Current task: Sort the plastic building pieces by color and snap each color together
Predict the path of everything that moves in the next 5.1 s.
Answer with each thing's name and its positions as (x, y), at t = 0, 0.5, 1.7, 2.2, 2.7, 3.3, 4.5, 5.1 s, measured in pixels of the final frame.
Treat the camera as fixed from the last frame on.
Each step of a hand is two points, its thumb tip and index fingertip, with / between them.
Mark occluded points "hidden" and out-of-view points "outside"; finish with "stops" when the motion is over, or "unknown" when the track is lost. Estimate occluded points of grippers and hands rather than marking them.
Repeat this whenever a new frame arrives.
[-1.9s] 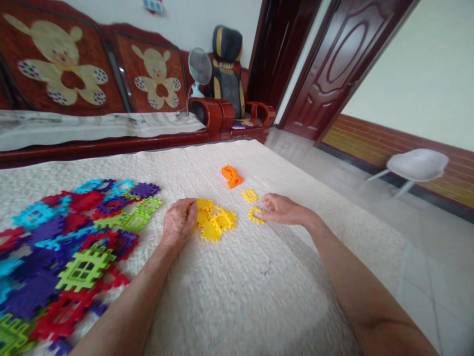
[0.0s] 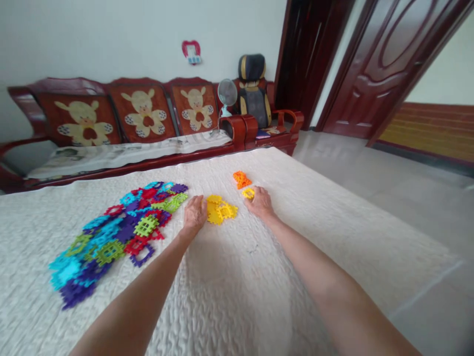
yellow square frame piece: (249, 193) (248, 192) (248, 192) (247, 192) (248, 193) (243, 196) (231, 206) (231, 204)
right hand: (247, 197)/(251, 189) (248, 197)/(251, 189) (248, 199)/(250, 189) (248, 198)/(250, 189) (249, 199)/(251, 191) (245, 201)/(246, 193) (229, 217)/(229, 198) (228, 212)/(228, 196)

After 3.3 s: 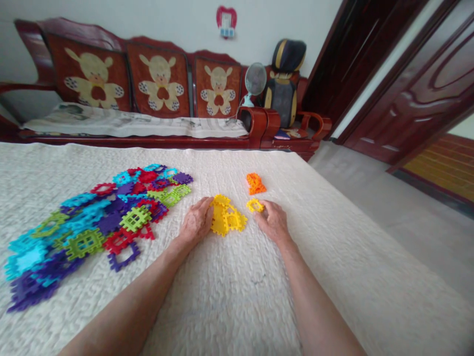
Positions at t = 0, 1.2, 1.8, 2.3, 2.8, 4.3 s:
yellow square frame piece: (255, 206) (240, 215) (241, 213) hidden hidden hidden
left hand: (212, 206)/(216, 200) (212, 207)/(217, 201) (209, 208)/(215, 202) (204, 204)/(210, 197) (199, 206)/(204, 198) (200, 206)/(206, 201)
right hand: (256, 212)/(259, 203) (235, 228)/(239, 205) (235, 222)/(238, 202) (221, 208)/(225, 194) (227, 200)/(227, 192) (230, 235)/(223, 219)

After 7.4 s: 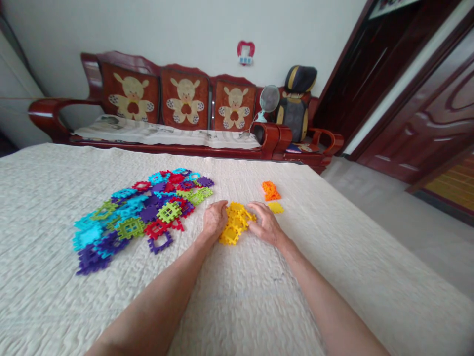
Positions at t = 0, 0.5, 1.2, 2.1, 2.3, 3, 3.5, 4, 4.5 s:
yellow square frame piece: (250, 216) (250, 216) (272, 230) (275, 206) stops
yellow square frame piece: hidden hidden (250, 220) (250, 220) (250, 220) (250, 220) (244, 218) (234, 222) (239, 224)
left hand: (223, 207)/(227, 202) (223, 207)/(227, 202) (224, 207)/(227, 203) (223, 207)/(227, 203) (222, 209)/(227, 204) (220, 209)/(226, 203) (214, 220)/(220, 214) (221, 220)/(222, 211) (220, 221)/(222, 213)
right hand: (250, 222)/(246, 207) (250, 220)/(245, 216) (276, 241)/(274, 220) (274, 211)/(280, 204) (276, 211)/(281, 204) (274, 211)/(280, 203) (241, 217)/(244, 205) (235, 226)/(231, 213) (248, 233)/(238, 216)

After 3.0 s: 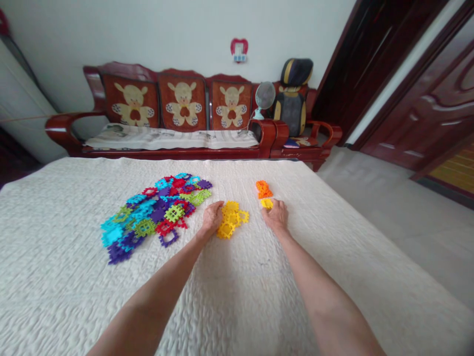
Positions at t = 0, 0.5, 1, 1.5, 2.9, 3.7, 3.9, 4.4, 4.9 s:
yellow square frame piece: (243, 217) (239, 214) (229, 219) (234, 220) (253, 224) (269, 200) stops
left hand: (218, 208)/(223, 203) (212, 218)/(218, 212) (219, 217)/(219, 209) stops
right hand: (266, 208)/(271, 200) (235, 214)/(238, 204) (230, 222)/(226, 211) (242, 227)/(233, 214) (250, 228)/(257, 218) (267, 202)/(273, 197) (265, 203)/(275, 196) stops

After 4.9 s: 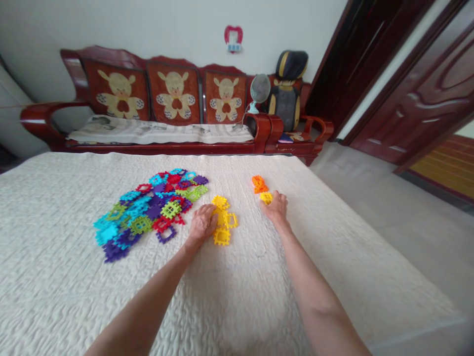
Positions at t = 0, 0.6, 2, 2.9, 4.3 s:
yellow square frame piece: (231, 221) (232, 221) (267, 198) stops
solid yellow square piece: (221, 203) (221, 203) (221, 203) (221, 202) (242, 217)
right hand: (262, 201)/(272, 193) (235, 229)/(229, 215) (264, 200)/(269, 195) (222, 206)/(221, 197) (239, 223)/(245, 210)

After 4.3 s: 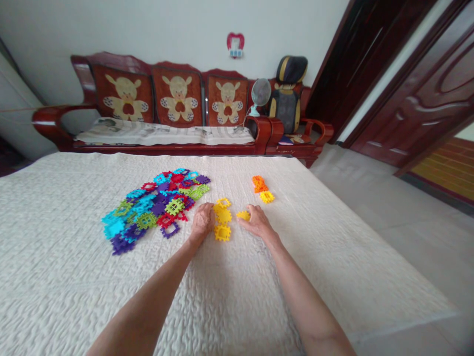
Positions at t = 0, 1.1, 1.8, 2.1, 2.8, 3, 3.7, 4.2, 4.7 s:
solid yellow square piece: (243, 215) (267, 195) (268, 195) (268, 195) (268, 195) hidden hidden hidden hidden
yellow square frame piece: (224, 203) (224, 203) (224, 204) (224, 202) (258, 198) (267, 195) stops
yellow square frame piece: (222, 233) (222, 233) (222, 233) (222, 233) (222, 233) (222, 233) (222, 233) (227, 224) (234, 224)
solid yellow square piece: (223, 215) (223, 215) (223, 215) (223, 215) (223, 215) (223, 215) (223, 215) (225, 217) (241, 214)
right hand: (240, 220)/(245, 208) (266, 196)/(272, 188) (225, 206)/(227, 199) (222, 205)/(226, 199) (255, 204)/(260, 197) (265, 199)/(271, 193) (250, 210)/(250, 201) (223, 231)/(224, 213) (241, 217)/(238, 211)

